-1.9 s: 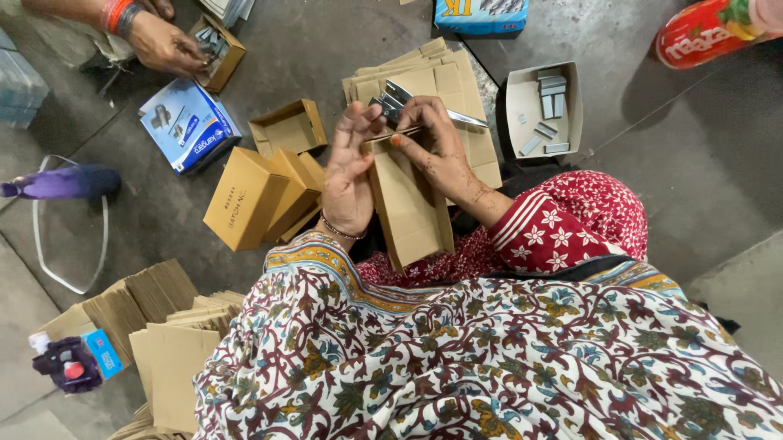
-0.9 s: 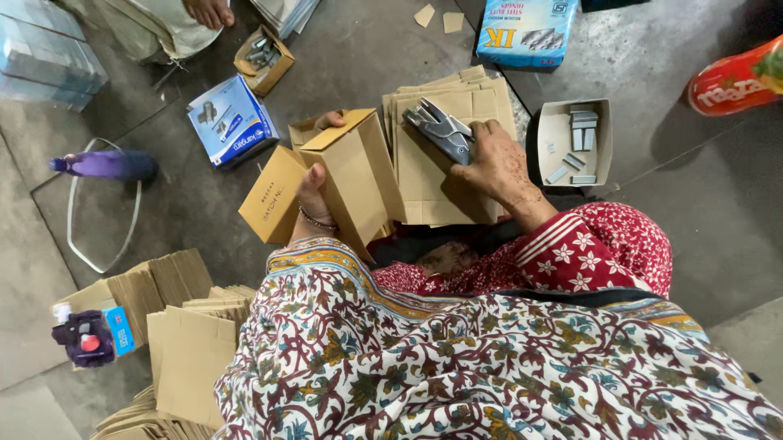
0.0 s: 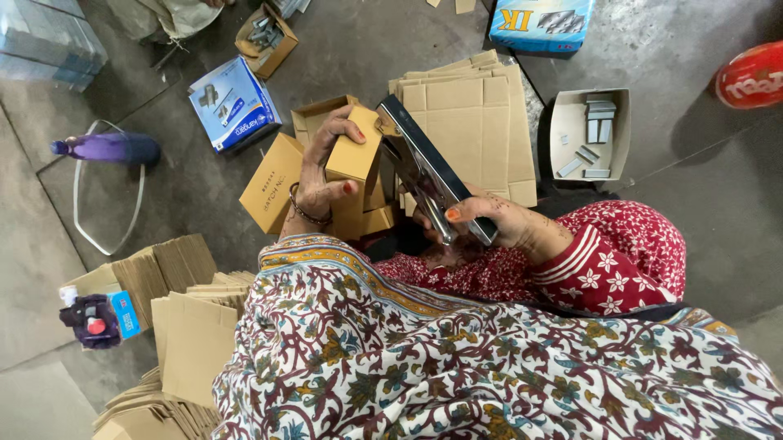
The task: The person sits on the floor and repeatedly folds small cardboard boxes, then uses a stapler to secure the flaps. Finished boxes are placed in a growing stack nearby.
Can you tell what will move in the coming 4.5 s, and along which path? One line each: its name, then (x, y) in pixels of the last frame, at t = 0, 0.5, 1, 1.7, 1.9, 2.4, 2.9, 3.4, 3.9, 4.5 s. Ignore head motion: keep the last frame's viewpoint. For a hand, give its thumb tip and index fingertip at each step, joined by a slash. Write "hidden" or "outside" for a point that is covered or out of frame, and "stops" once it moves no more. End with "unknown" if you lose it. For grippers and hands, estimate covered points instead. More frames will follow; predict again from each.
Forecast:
metal plier stapler: (431, 174) (421, 196) (415, 208) (458, 135) (480, 128) (480, 128) (480, 128) (480, 128) (480, 128) (456, 136)
small brown cardboard box: (356, 165) (361, 168) (361, 172) (352, 122) (395, 111) (418, 181) (414, 178) (416, 205) (416, 189) (356, 171)
left hand: (352, 187)/(359, 140) (358, 201)/(367, 150) (358, 191)/(369, 150) (300, 158)/(263, 76) (344, 175)/(291, 75) (400, 171)/(409, 120) (398, 161)/(405, 133) (417, 166)/(408, 129) (375, 139)/(424, 141) (325, 161)/(345, 122)
right hand: (452, 214)/(418, 211) (420, 242)/(413, 235) (453, 266)/(399, 238) (472, 174)/(484, 122) (480, 107)/(459, 120) (461, 145)/(449, 145) (461, 132)/(442, 129) (428, 165)/(444, 156) (444, 131)/(452, 129) (460, 150)/(446, 146)

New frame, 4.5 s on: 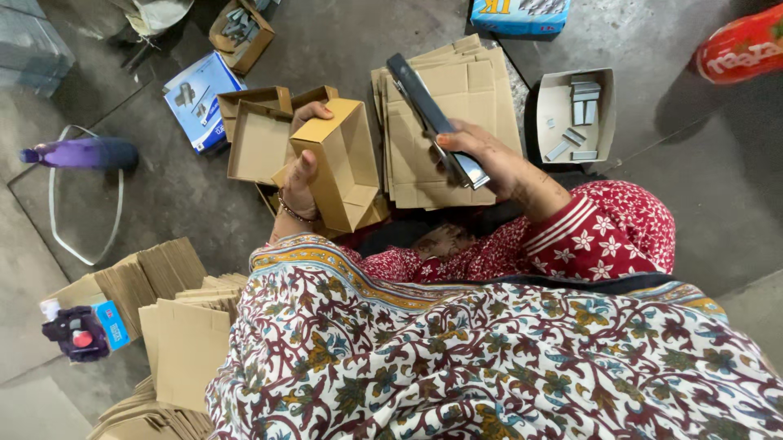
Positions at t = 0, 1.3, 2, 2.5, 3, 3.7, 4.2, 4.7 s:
metal plier stapler: (436, 122) (401, 187) (385, 207) (455, 105) (476, 86) (463, 80) (442, 109) (442, 109)
small brown cardboard box: (339, 165) (331, 174) (334, 181) (368, 232) stops
small brown cardboard box: (440, 141) (440, 141) (440, 141) (440, 141) (423, 134) (407, 127) (392, 121) (429, 162)
left hand: (305, 155)/(324, 114) (332, 182)/(344, 145) (331, 189)/(344, 153) (305, 159)/(288, 154) (394, 140)/(385, 114) (369, 118)/(346, 74) (334, 126)/(343, 101) (356, 138)/(356, 114)
right hand: (445, 138)/(430, 134) (425, 241)/(385, 216) (397, 254)/(403, 252) (451, 154)/(436, 127) (470, 130)/(472, 110) (456, 133)/(469, 106) (475, 86)/(452, 81) (450, 122)/(447, 88)

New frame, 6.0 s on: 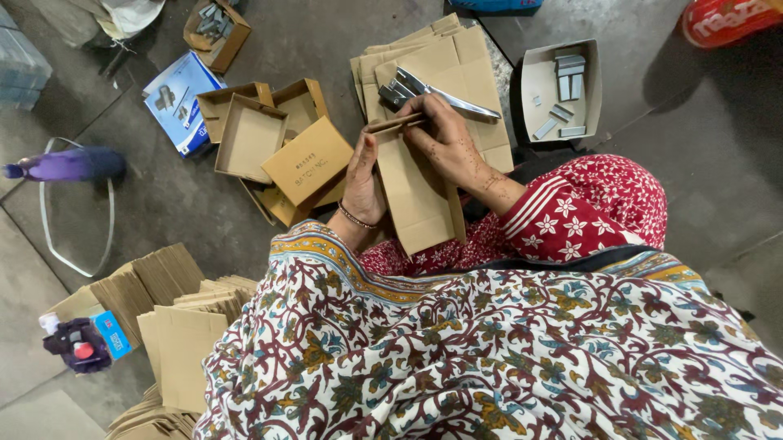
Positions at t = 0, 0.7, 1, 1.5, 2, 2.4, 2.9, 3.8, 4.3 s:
metal plier stapler: (428, 97) (428, 97) (421, 103) (394, 134) (388, 148) (391, 166) (377, 190) (393, 117) (414, 105)
small brown cardboard box: (416, 186) (402, 184) (348, 159) (300, 144) (309, 148) (316, 155) (304, 160) (261, 119) (376, 121)
left hand: (365, 133)/(388, 121) (336, 123)/(397, 112) (272, 113)/(335, 89) (274, 144)/(290, 103) (305, 161)/(315, 120) (331, 183)/(326, 140) (320, 173)/(317, 136) (296, 173)/(239, 88) (335, 195)/(281, 82)
right hand: (408, 128)/(405, 116) (404, 120)/(412, 95) (444, 141)/(447, 76) (432, 173)/(382, 167) (415, 185)/(383, 189) (412, 212)/(389, 202) (419, 236)/(369, 212) (415, 159)/(420, 96) (432, 98)/(422, 93)

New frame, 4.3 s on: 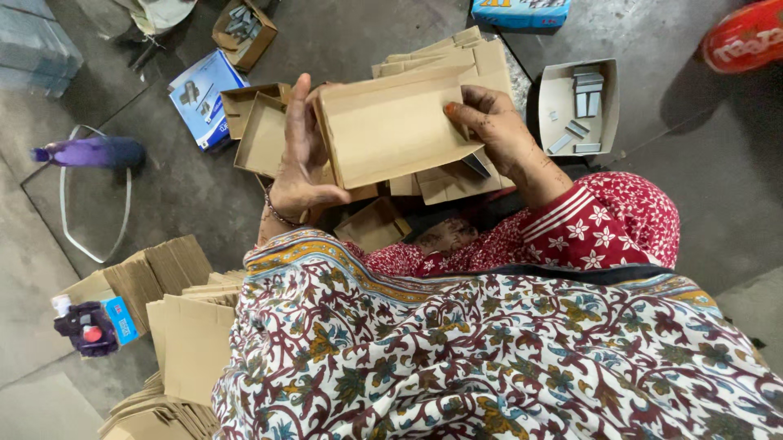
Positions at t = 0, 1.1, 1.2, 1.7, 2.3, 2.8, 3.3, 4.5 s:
metal plier stapler: (475, 163) (475, 163) (475, 163) (475, 163) (475, 163) (433, 117) stops
small brown cardboard box: (398, 125) (401, 171) (398, 179) (405, 186) (415, 189) (367, 155) (399, 172) (395, 184)
left hand: (351, 196)/(307, 83) (376, 151)/(380, 118) (378, 151)/(376, 114) (408, 154)/(397, 115) (397, 138)/(429, 143) (318, 128)/(355, 92) (381, 170)/(399, 101) (382, 182)/(400, 116)
right hand: (451, 106)/(441, 101) (411, 151)/(415, 114) (410, 157)/(414, 126) (413, 147)/(416, 132) (415, 137)/(417, 122) (453, 160)/(460, 95) (425, 129)/(417, 105) (425, 154)/(414, 133)

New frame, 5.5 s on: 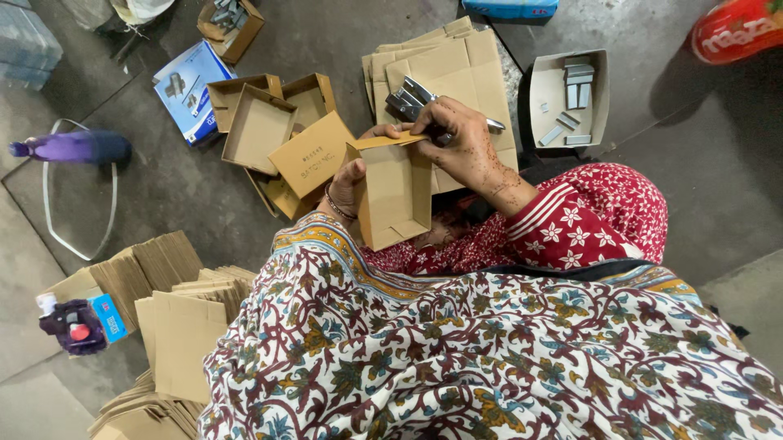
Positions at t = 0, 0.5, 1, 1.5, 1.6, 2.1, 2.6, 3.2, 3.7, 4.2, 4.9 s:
metal plier stapler: (426, 104) (424, 111) (410, 138) (401, 155) (401, 154) (393, 173) (385, 196) (378, 202) (419, 132) (477, 70) (459, 73)
small brown cardboard box: (393, 191) (347, 160) (302, 147) (316, 151) (319, 152) (325, 152) (322, 160) (320, 168) (305, 157) (293, 147) (293, 147)
small brown cardboard box: (461, 79) (461, 79) (461, 79) (461, 79) (461, 79) (461, 79) (461, 79) (461, 79) (461, 79) (461, 79) (396, 115)
left hand: (360, 159)/(399, 128) (303, 148)/(338, 105) (308, 173)/(303, 111) (333, 176)/(322, 119) (339, 178)/(327, 121) (347, 187)/(337, 131) (338, 187)/(338, 133) (338, 200)/(342, 143) (318, 190)/(319, 119) (409, 164)/(405, 122) (413, 127)/(368, 68)
right hand: (420, 143)/(421, 129) (448, 154)/(453, 92) (446, 168)/(406, 185) (422, 193)/(397, 204) (419, 190)/(394, 201) (408, 222)/(391, 214) (425, 248)/(383, 227) (396, 248)/(410, 249) (431, 183)/(404, 159) (456, 109)/(474, 75) (442, 115)/(453, 83)

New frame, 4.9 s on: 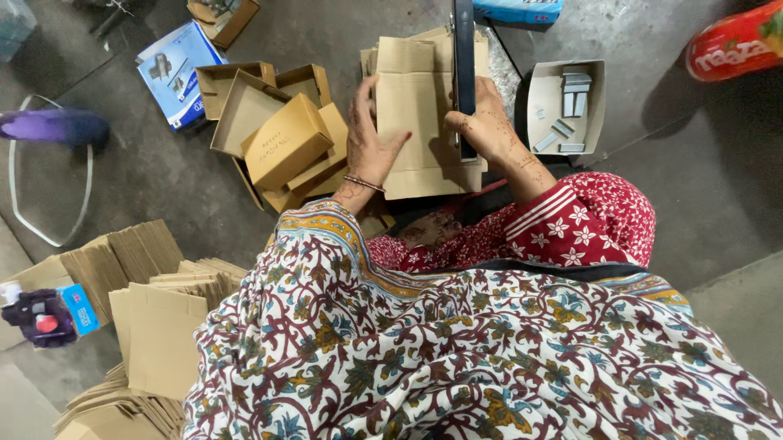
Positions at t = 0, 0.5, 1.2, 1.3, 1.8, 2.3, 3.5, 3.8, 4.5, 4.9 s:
metal plier stapler: (464, 76) (450, 108) hidden hidden hidden hidden (445, 89) (445, 89) (434, 100) (416, 162)
small brown cardboard box: (423, 117) (328, 73) (455, 84) (464, 85) (470, 95) (435, 143) (438, 181) (436, 186) (361, 144) (319, 128)
left hand: (415, 127)/(374, 64) (275, 88)/(265, 56) (309, 79)/(290, 22) (294, 100)/(272, 33) (293, 359)/(266, 315) (396, 81)/(381, 36) (398, 127)/(403, 106) (393, 130)/(426, 116) (315, 151)/(333, 91) (303, 183)/(303, 108)
right hand: (444, 117)/(456, 86) (439, 128)/(457, 78) (478, 32)/outside (481, 22)/outside (490, 16)/outside (466, 65)/outside (409, 131)/(423, 109) (415, 117)/(426, 104) (437, 140)/(459, 93) (458, 218)/(407, 189)

